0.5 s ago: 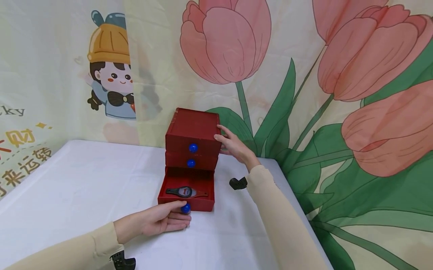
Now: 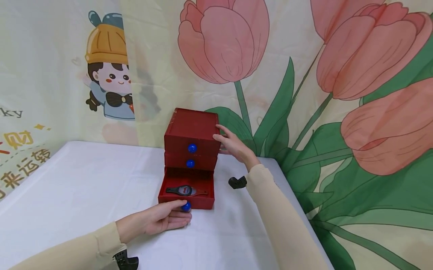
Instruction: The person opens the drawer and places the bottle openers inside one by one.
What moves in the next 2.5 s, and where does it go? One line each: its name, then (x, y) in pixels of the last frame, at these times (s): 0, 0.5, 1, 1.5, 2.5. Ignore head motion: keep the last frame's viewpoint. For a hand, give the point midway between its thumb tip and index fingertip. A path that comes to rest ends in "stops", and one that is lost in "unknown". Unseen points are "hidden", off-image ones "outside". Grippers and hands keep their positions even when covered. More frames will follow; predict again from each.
red drawer with blue knob: (187, 195) (187, 192) (188, 188) (188, 183) (189, 177)
left hand: (185, 207) (185, 202) (185, 195) (186, 188) (187, 181)

